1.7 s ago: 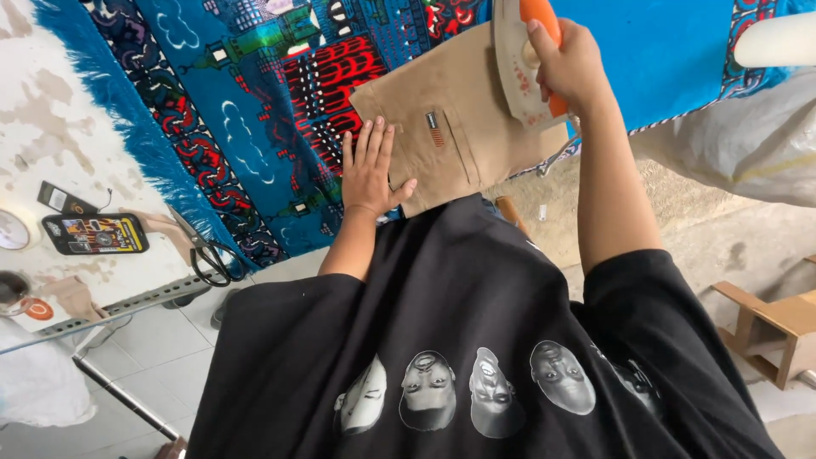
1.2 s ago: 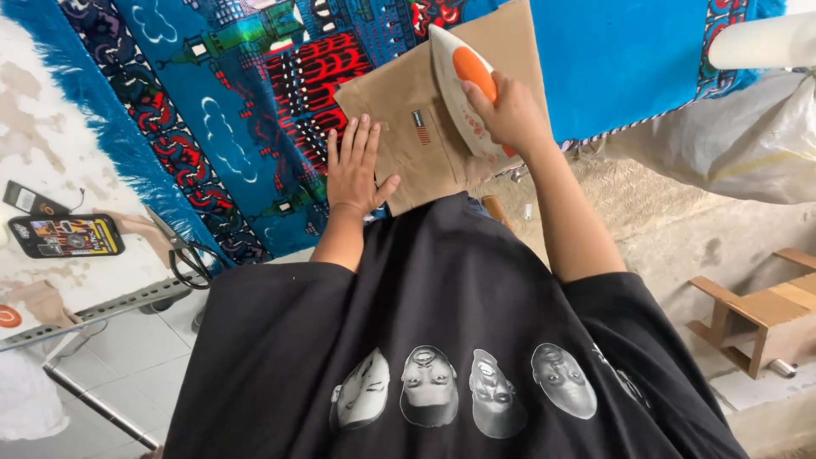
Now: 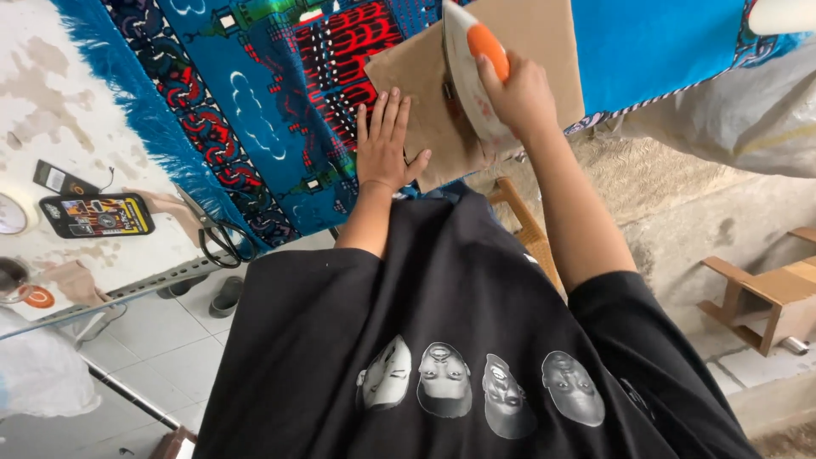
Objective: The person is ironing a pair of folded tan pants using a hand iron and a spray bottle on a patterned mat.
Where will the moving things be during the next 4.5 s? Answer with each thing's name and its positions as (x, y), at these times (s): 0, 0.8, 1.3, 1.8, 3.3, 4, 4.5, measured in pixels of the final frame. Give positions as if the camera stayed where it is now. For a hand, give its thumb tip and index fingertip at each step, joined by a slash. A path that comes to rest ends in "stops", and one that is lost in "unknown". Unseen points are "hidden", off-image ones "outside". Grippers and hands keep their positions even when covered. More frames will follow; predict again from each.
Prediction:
white iron with orange handle: (482, 71) (492, 141) (489, 156) (491, 160) (514, 61) (469, 93) (433, 89)
left hand: (431, 148)/(407, 96) (427, 150)/(409, 98) (424, 147)/(408, 97) (424, 147)/(408, 97) (425, 145)/(405, 96) (427, 150)/(404, 97) (414, 153)/(379, 92)
right hand: (482, 58)/(504, 86) (492, 132)/(498, 152) (491, 143)/(494, 167) (497, 152)/(498, 169) (514, 47)/(527, 68) (484, 113)/(489, 111) (449, 111)/(450, 98)

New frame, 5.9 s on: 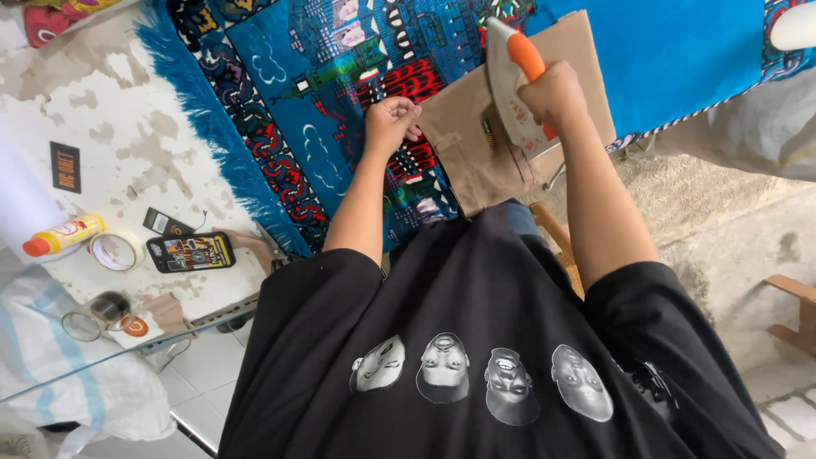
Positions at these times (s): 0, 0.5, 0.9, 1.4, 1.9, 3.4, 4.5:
white iron with orange handle: (520, 84) (482, 94) (500, 155) (513, 84) (509, 99) (631, 161) (626, 249)
left hand: (421, 108)/(418, 111) (418, 108)/(417, 109) (419, 110)/(418, 115) (417, 108)/(418, 111) (419, 109)/(418, 114) (417, 106)/(415, 108) (521, 85)/(546, 47)
right hand: (533, 90)/(531, 83) (497, 111)/(494, 101) (513, 174)/(515, 162) (524, 89)/(528, 87) (526, 113)/(524, 102) (641, 169)/(650, 162) (614, 256)/(622, 260)

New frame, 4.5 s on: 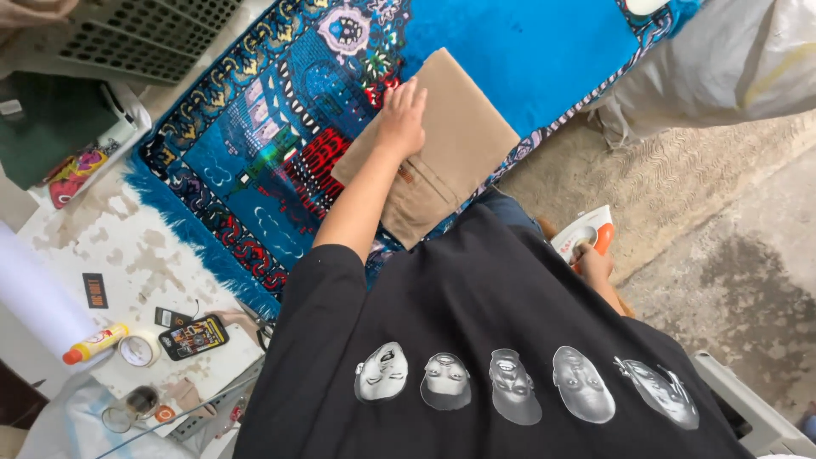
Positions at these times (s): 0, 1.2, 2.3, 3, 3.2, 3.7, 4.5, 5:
white iron with orange handle: (587, 240) (611, 210) (544, 153) (452, 115) (457, 145) (464, 83) (452, 104) (467, 135)
folded tan pants: (431, 145) (390, 56) (418, 138) stops
left hand: (416, 125)/(424, 88) (355, 100)/(345, 107) (456, 219)/(456, 188) (400, 219)/(379, 188) (398, 221)/(378, 189) (396, 218)/(367, 186) (395, 218)/(361, 186) (396, 220)/(357, 188)
right hand: (578, 250)/(585, 252) (602, 223)/(610, 226) (563, 150)/(557, 159) (449, 100)/(462, 107) (456, 134)/(475, 141) (462, 50)/(473, 66) (444, 75)/(456, 92) (471, 109)/(482, 132)

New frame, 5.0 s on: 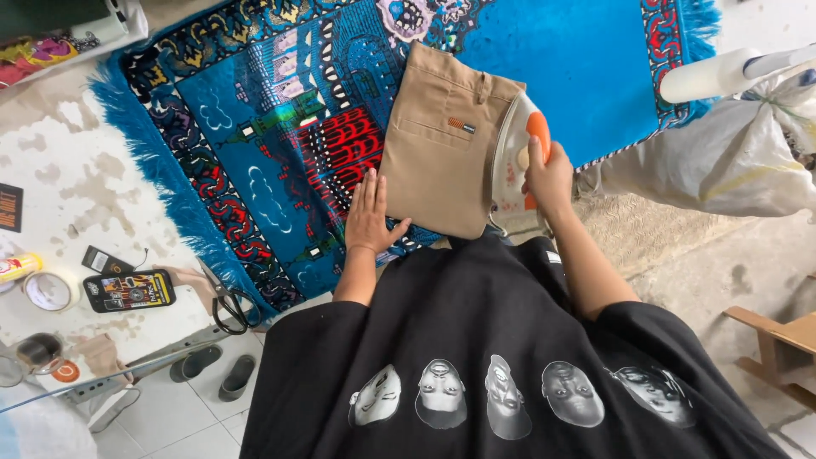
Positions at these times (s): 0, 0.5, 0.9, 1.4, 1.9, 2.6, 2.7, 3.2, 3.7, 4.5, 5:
white iron with orange handle: (522, 161) (520, 123) (522, 114) (547, 139) (510, 110) (512, 103) (505, 116) (516, 110) (505, 108) (507, 164) (520, 142)
right hand: (535, 138)/(537, 163) (527, 95)/(531, 119) (529, 81)/(529, 99) (558, 108)/(558, 124) (514, 75)/(522, 98) (514, 72)/(523, 94) (508, 91)/(517, 112) (522, 85)/(530, 106) (508, 78)/(516, 103) (506, 150)/(520, 168) (522, 126)/(530, 147)

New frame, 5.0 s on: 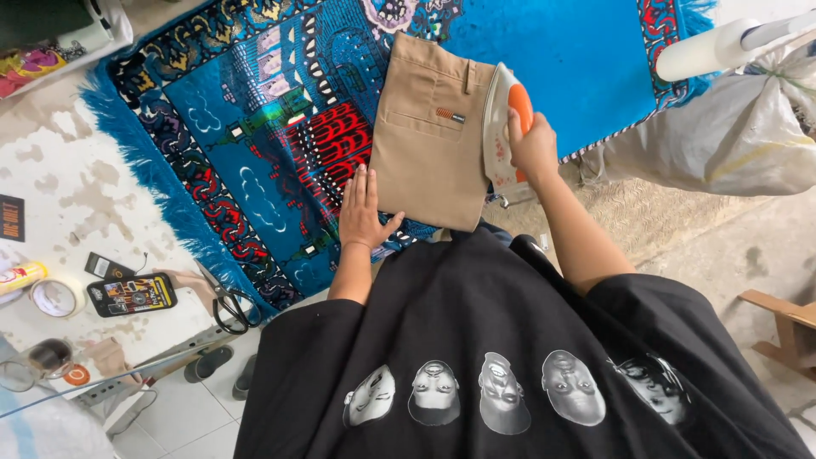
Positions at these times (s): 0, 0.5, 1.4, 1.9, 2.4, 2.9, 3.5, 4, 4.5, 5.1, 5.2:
white iron with orange handle: (507, 128) (497, 146) (479, 162) (477, 170) (478, 176) (492, 165) (491, 149) (484, 146) (484, 150) (483, 142) (483, 143)
right hand: (508, 111)/(519, 133) (500, 131)/(506, 149) (480, 147)/(487, 167) (482, 158)/(486, 176) (482, 167)/(492, 187) (502, 150)/(505, 176) (500, 129)/(507, 156) (489, 130)/(493, 148) (487, 136)/(492, 154) (487, 123)/(498, 149) (486, 124)/(498, 149)

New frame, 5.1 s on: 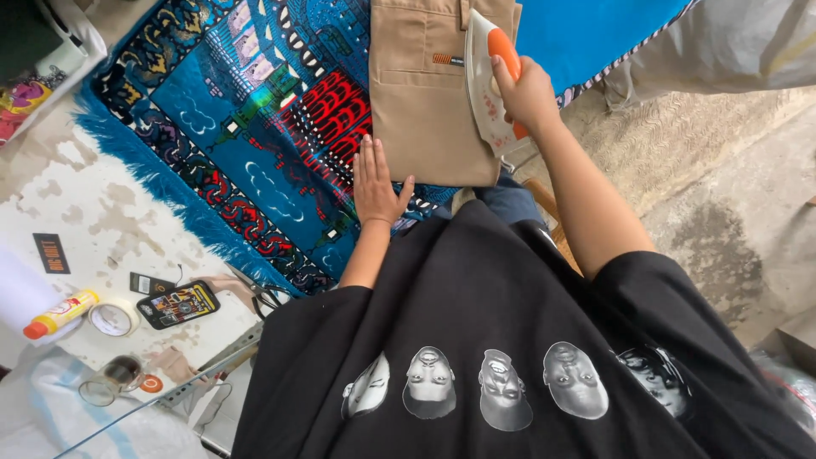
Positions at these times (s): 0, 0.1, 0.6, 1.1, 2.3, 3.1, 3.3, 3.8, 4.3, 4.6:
white iron with orange handle: (493, 80) (494, 81) (493, 78) (499, 97) (510, 94) (508, 99) (516, 119) (497, 121) (552, 124) (628, 115)
folded tan pants: (440, 84) (440, 84) (440, 84) (440, 84) (440, 84) (440, 84) (440, 84) (440, 84) (447, 89) (464, 105)
left hand: (413, 174)/(377, 140) (412, 173)/(376, 140) (412, 174)/(376, 140) (413, 177)/(378, 141) (413, 174)/(377, 140) (414, 176)/(379, 139) (413, 176)/(379, 139) (406, 177)/(377, 140) (410, 134)/(373, 118) (440, 151)/(418, 134)
right hand: (495, 57)/(512, 85) (494, 58)/(512, 85) (493, 58)/(510, 81) (498, 83)/(514, 98) (517, 71)/(527, 100) (513, 80)/(518, 103) (526, 102)/(527, 124) (503, 120)/(506, 125) (557, 114)/(561, 125) (641, 115)/(635, 123)

